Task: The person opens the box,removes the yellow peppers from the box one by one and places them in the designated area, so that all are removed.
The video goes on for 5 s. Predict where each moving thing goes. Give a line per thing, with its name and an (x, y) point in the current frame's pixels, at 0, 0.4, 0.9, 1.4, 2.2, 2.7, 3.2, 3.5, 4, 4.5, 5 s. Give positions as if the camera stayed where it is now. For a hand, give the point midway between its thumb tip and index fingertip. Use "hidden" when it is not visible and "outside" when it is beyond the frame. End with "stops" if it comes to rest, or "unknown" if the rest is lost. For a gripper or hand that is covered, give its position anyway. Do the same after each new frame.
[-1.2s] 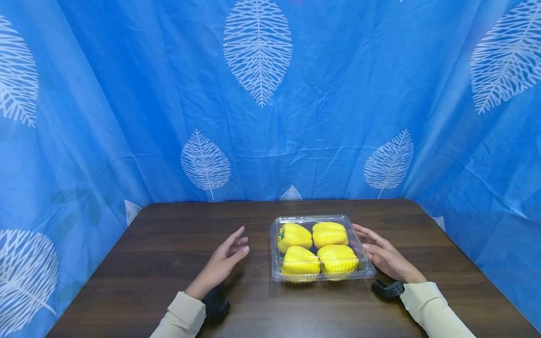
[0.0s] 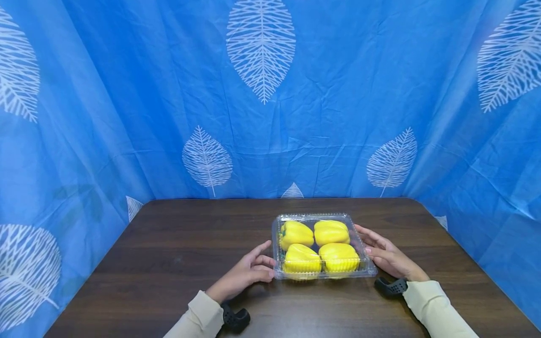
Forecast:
clear plastic clamshell box: (321, 246) (321, 246) (321, 246) (321, 246) (321, 245) (320, 245) (320, 243) (321, 243) (321, 240) (321, 235) (320, 230)
left hand: (275, 257) (278, 259) (278, 260) (278, 260) (278, 261) (277, 256) (280, 250) (280, 241) (279, 225) (274, 213) (274, 206)

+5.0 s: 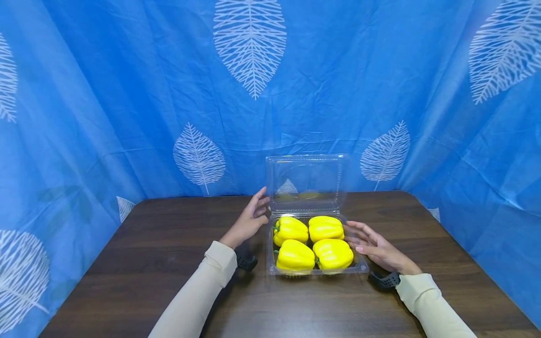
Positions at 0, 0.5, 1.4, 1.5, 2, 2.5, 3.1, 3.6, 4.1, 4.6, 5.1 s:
left hand: (267, 203) (268, 204) (269, 211) (269, 211) (268, 210) (273, 216) (285, 231) (290, 246) (291, 254) stops

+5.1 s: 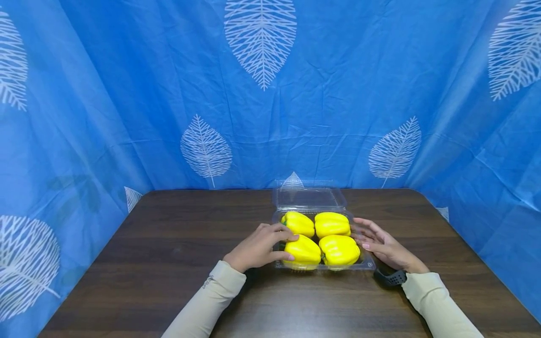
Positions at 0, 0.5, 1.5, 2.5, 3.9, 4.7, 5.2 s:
yellow bell pepper: (303, 252) (303, 256) (303, 254) (304, 250) (294, 231) (265, 211) (255, 211)
left hand: (297, 250) (297, 242) (298, 251) (300, 244) (285, 226) (256, 208) (246, 208)

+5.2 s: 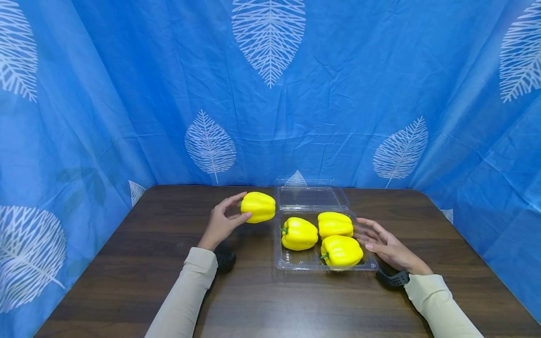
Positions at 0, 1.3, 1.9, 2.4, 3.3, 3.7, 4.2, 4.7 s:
yellow bell pepper: (258, 207) (261, 223) stops
left hand: (249, 204) (253, 220) (256, 222) (256, 220) (266, 215) (276, 219) (288, 226) (296, 229)

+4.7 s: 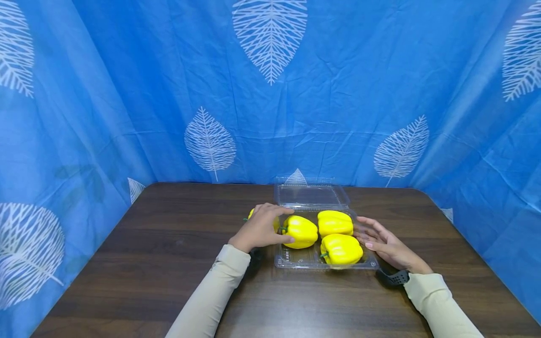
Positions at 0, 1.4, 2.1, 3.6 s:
yellow bell pepper: (300, 232) (301, 230) (299, 225) (249, 202)
left hand: (296, 227) (300, 228) (298, 221) (242, 196)

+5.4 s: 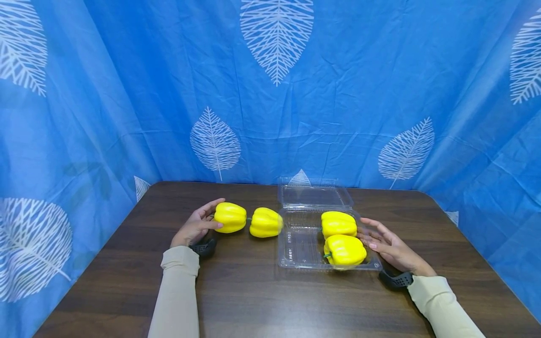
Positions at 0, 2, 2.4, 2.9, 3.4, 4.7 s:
left hand: (224, 212) (205, 192) (207, 185) (220, 179) (247, 184) (307, 207)

